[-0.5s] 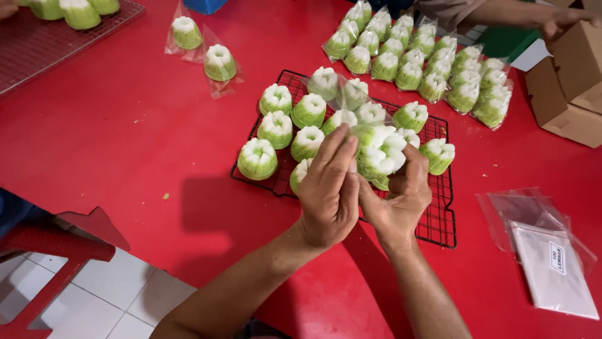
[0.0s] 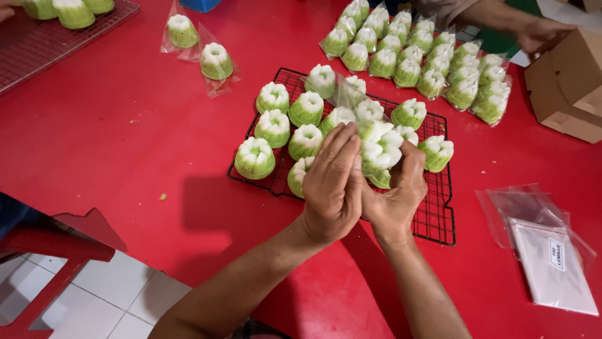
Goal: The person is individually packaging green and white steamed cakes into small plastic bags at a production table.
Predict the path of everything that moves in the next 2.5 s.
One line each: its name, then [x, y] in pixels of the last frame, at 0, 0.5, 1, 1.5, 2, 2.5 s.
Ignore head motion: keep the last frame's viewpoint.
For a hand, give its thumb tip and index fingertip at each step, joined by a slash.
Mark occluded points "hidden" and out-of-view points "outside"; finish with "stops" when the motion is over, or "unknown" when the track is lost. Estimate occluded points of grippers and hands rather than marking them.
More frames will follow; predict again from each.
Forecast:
green and white steamed cake: [378, 147] [380, 145] [388, 136] [384, 140] [381, 136] [379, 131]
small clear plastic bag: [362, 119] [363, 116] [377, 116] [372, 114] [371, 114] [366, 111]
left hand: [357, 160]/[361, 139] [363, 156]/[367, 133] [373, 159]/[355, 123] [364, 155]/[367, 135] [365, 160]/[373, 141] [363, 163]/[371, 145]
right hand: [357, 163]/[397, 141] [362, 159]/[398, 141] [381, 149]/[400, 138] [372, 152]/[390, 143] [367, 158]/[390, 149] [371, 155]/[402, 139]

